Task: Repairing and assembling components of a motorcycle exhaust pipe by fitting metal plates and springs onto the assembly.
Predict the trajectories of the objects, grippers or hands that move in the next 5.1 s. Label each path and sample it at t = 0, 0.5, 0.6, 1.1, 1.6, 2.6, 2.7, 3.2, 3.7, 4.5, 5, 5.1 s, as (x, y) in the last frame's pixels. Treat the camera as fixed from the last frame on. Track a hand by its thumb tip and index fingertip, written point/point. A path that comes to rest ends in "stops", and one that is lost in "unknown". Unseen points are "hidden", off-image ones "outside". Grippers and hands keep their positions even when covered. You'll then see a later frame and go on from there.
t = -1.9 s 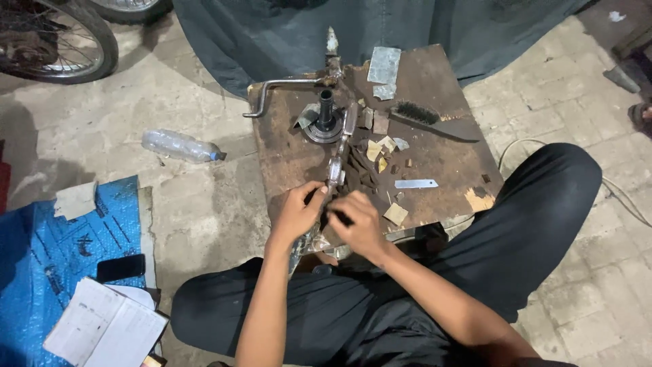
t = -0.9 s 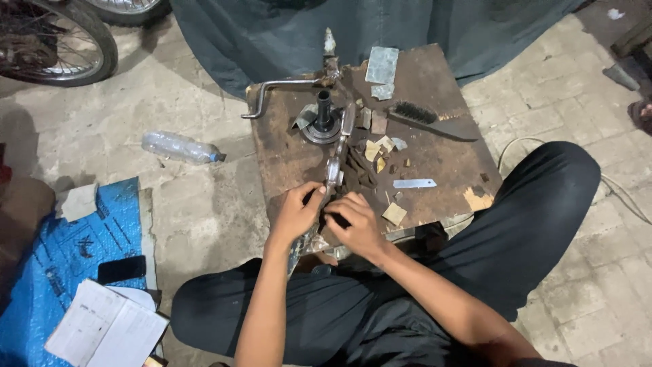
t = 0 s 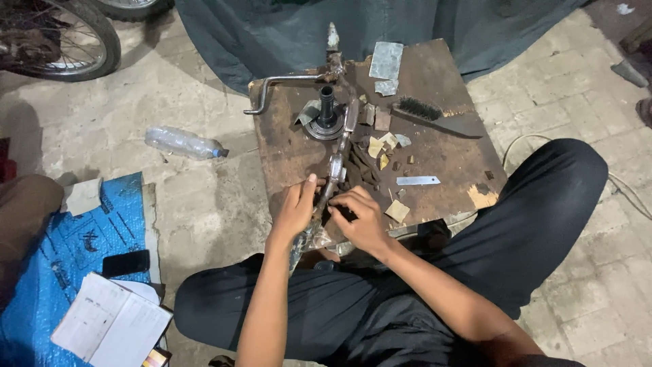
small brown sandpaper piece: (329, 204) (327, 210) (330, 209) (355, 205) (344, 209) (340, 205) (340, 205) (341, 210) (343, 190) (330, 202) (337, 193) (333, 200)
left hand: (308, 171)/(325, 189) (308, 173)/(325, 180) (307, 173)/(325, 187) (319, 188)/(324, 183) (341, 212)/(344, 205) (329, 200)/(340, 199) (329, 200)/(341, 195) (337, 210)/(338, 211) (328, 201)/(329, 200) (314, 189)/(323, 192) stops
right hand: (332, 206)/(331, 205) (330, 211)/(329, 210) (333, 209)/(334, 207) (352, 209)/(355, 206) (348, 213)/(348, 210) (348, 202)/(347, 204) (348, 203)/(347, 203) (343, 217)/(343, 207) (349, 196)/(348, 189) (333, 204)/(331, 206) (338, 194)/(337, 197) (334, 202)/(333, 203)

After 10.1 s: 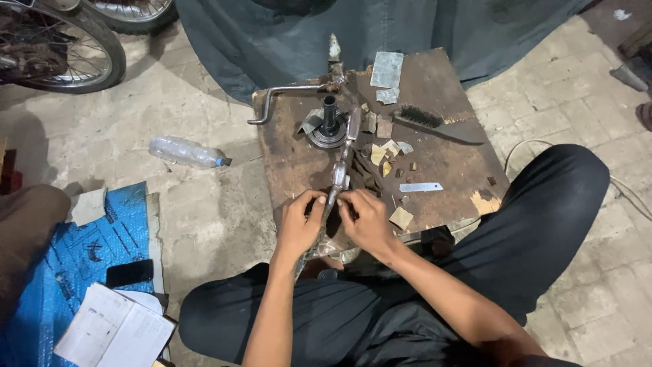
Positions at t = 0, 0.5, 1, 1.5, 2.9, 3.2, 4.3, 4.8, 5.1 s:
small brown sandpaper piece: (339, 198) (337, 203) (335, 208) (341, 194) (337, 205) (340, 199) (339, 196) (338, 199) (331, 221)
right hand: (341, 202)/(339, 200) (338, 205)/(338, 205) (336, 211)/(337, 212) (342, 196)/(342, 198) (337, 207)/(337, 207) (341, 200)/(340, 202) (340, 198)/(339, 199) (338, 200)/(339, 201) (331, 219)/(331, 219)

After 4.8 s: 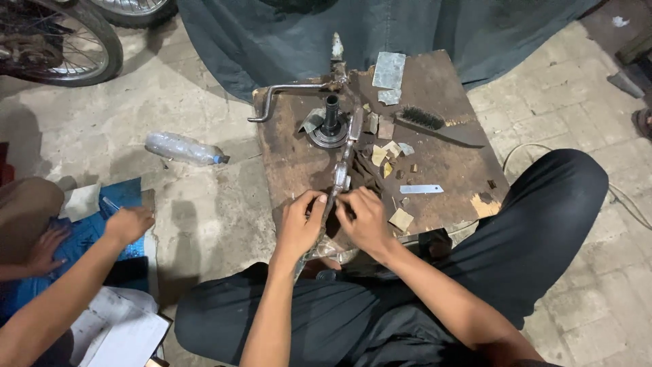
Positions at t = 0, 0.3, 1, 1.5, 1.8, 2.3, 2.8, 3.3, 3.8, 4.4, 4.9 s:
metal footpeg bar with bent side stand: (346, 155) (346, 154) (346, 154) (345, 154) (346, 154) (347, 152) (347, 154) (346, 155) (346, 153) (353, 157) (366, 154)
small brown sandpaper piece: (338, 199) (331, 221) (333, 213) (330, 224) (331, 218) (333, 221) (331, 225) (329, 228) (338, 224) (348, 219) (367, 212)
left hand: (321, 197)/(328, 199) (320, 195)/(328, 198) (320, 194)/(327, 197) (318, 194)/(327, 197) (320, 195)/(328, 198) (321, 196)/(329, 199) (321, 198)/(329, 200) (322, 199)/(329, 201) (320, 197)/(328, 200) (336, 204)/(331, 205) (340, 212)/(337, 205)
right hand: (338, 200)/(339, 201) (330, 219)/(330, 219) (332, 216)/(332, 215) (328, 226)/(327, 227) (330, 220)/(330, 219) (334, 222)/(334, 223) (331, 225)/(332, 227) (327, 227)/(330, 232) (326, 230)/(331, 237) (352, 218)/(350, 222) (367, 215)/(367, 214)

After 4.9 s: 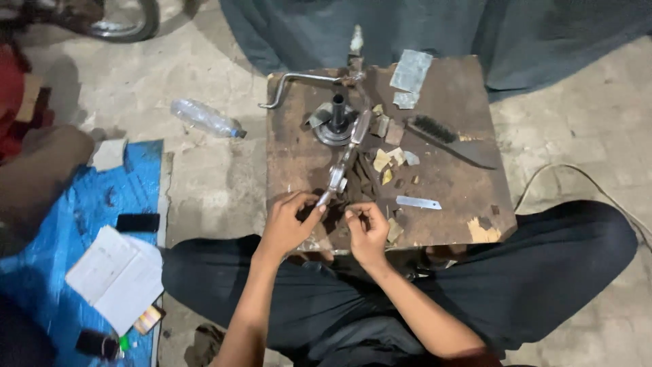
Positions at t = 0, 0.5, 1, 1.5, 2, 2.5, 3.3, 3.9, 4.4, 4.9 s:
metal footpeg bar with bent side stand: (348, 155) (347, 149) (341, 152) (339, 159) (336, 162) (339, 160) (341, 155) (345, 150) (360, 149) (396, 138)
small brown sandpaper piece: (348, 210) (338, 210) (336, 210) (340, 199) hidden hidden hidden hidden hidden hidden
left hand: (321, 206)/(319, 200) (321, 213)/(305, 206) (324, 212)/(307, 210) (324, 230)/(310, 220) (325, 242)/(307, 229) (321, 218)/(307, 206) (318, 225)/(318, 216) (321, 217)/(318, 211) (310, 216)/(308, 201) (296, 205)/(306, 195)
right hand: (348, 213)/(348, 212) (342, 212)/(340, 212) (339, 213)/(338, 212) (342, 203)/(339, 203) (355, 165)/(350, 173) (356, 136)/(350, 143) (355, 136)/(344, 143) (357, 118)/(345, 138) (387, 103)/(359, 144) (425, 89)/(384, 74)

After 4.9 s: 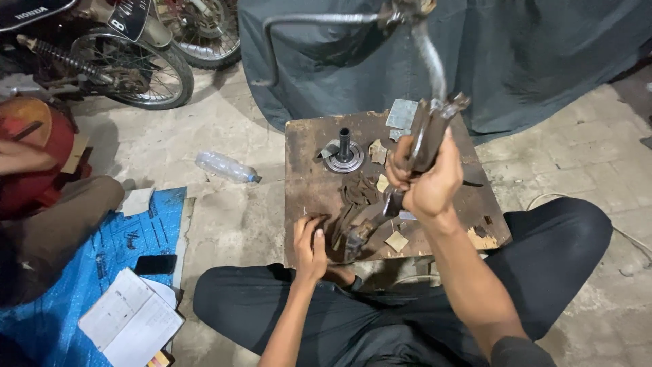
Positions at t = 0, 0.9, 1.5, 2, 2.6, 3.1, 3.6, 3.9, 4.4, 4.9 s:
metal footpeg bar with bent side stand: (418, 168) (442, 149) (412, 184) (413, 184) (415, 178) (418, 177) (418, 175) (418, 175) (418, 182) (426, 179)
flat silver cutter blade: (407, 215) (407, 215) (407, 215) (407, 215) (407, 215) (407, 215) (407, 215) (407, 215) (413, 230) (413, 251)
left hand: (320, 227)/(329, 219) (312, 227)/(308, 212) (286, 241)/(276, 214) (305, 233)/(307, 227) (323, 228)/(315, 229) (309, 225)/(318, 226) (330, 234)/(324, 222) (329, 232)/(326, 217) (341, 238)/(336, 224) (354, 245)/(349, 227)
right hand: (444, 128)/(409, 115) (437, 147)/(442, 146) (398, 201)/(407, 186) (401, 197)/(407, 185) (403, 183)/(412, 177) (410, 162)/(417, 169) (389, 196)/(387, 177) (422, 224)/(428, 217) (414, 228)/(419, 220) (409, 251)/(412, 246)

